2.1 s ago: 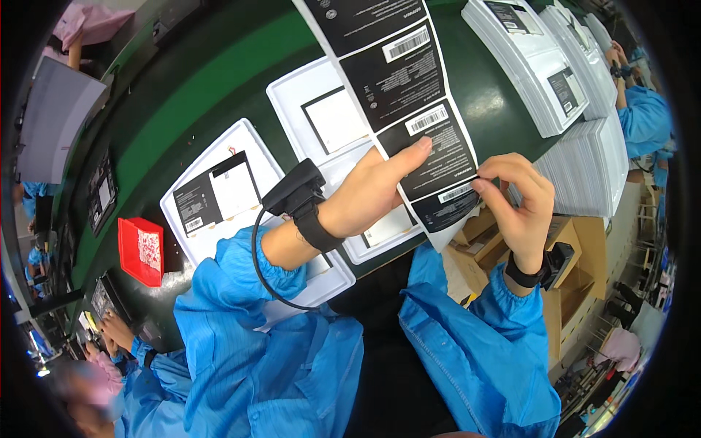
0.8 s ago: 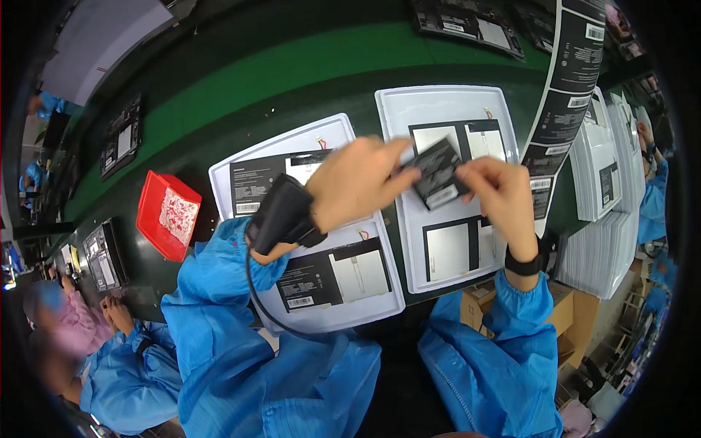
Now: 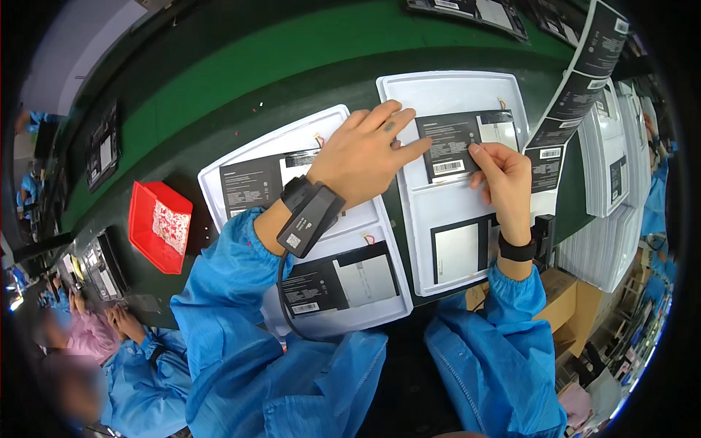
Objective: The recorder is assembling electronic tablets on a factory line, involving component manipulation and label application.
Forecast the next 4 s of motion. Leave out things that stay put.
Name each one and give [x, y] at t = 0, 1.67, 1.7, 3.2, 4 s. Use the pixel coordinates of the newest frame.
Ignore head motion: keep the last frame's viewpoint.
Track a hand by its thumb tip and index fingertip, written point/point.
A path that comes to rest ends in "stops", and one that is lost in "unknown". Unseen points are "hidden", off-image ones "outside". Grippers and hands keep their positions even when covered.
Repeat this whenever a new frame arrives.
strip of black labels: [577, 93] [518, 4] outside hidden hidden
black barcode label: [544, 170] [557, 247] [569, 250] [463, 258] [465, 263]
left hand: [388, 153]/[422, 139] [519, 166]/[517, 149] [515, 156]/[512, 142] [407, 251]/[418, 234] [413, 265]/[438, 253]
right hand: [474, 148]/[470, 152] [557, 226]/[563, 224] [569, 232]/[575, 233] [482, 246]/[480, 246] [479, 243]/[476, 243]

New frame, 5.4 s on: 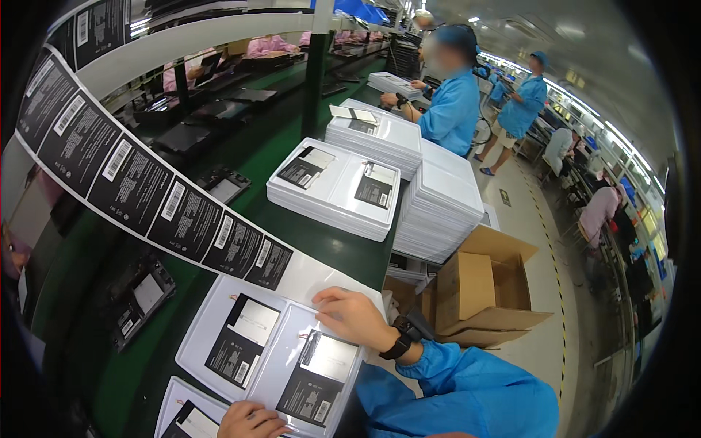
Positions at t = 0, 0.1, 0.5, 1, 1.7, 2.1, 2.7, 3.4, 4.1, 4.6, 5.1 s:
black barcode label: [233, 357] [233, 357] [233, 357] [233, 357] [233, 357] [198, 337] [210, 397] [218, 409] [224, 402] stops
black barcode label: [309, 396] [309, 396] [309, 396] [309, 396] [309, 396] [264, 396] [276, 434] outside [287, 434] stops
white tray with two batteries: [271, 356] [271, 356] [271, 356] [271, 356] [266, 348] [242, 348] [245, 400] [248, 405] [255, 397] stops
left hand: [286, 430]/[282, 423] [288, 433]/[284, 425] [287, 431]/[283, 424] [289, 432]/[284, 426] [271, 416]/[211, 382] [218, 393]/[204, 377] outside outside outside outside outside
right hand: [324, 318]/[325, 316] [326, 317]/[326, 314] [324, 314]/[322, 311] [324, 313]/[321, 308] [322, 313]/[319, 308] [305, 324]/[301, 317] [299, 369]/[287, 366] [289, 367]/[279, 357] [292, 388]/[280, 383] [295, 392]/[285, 392] [288, 381]/[277, 378]

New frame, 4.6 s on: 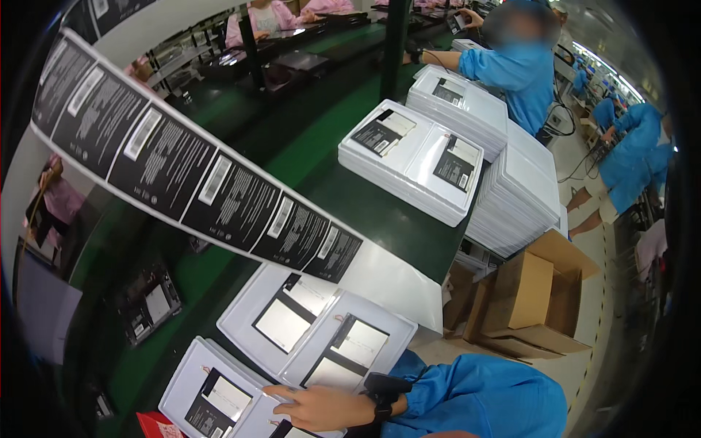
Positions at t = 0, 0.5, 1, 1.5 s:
open black tablet: [149, 304] [149, 304] [146, 299] [164, 287]
left hand: outside outside [121, 312]/[116, 327] [125, 301]/[134, 306]
right hand: [293, 419]/[283, 414] [290, 401]/[279, 395] [332, 391]/[328, 387] [341, 377]/[337, 375]

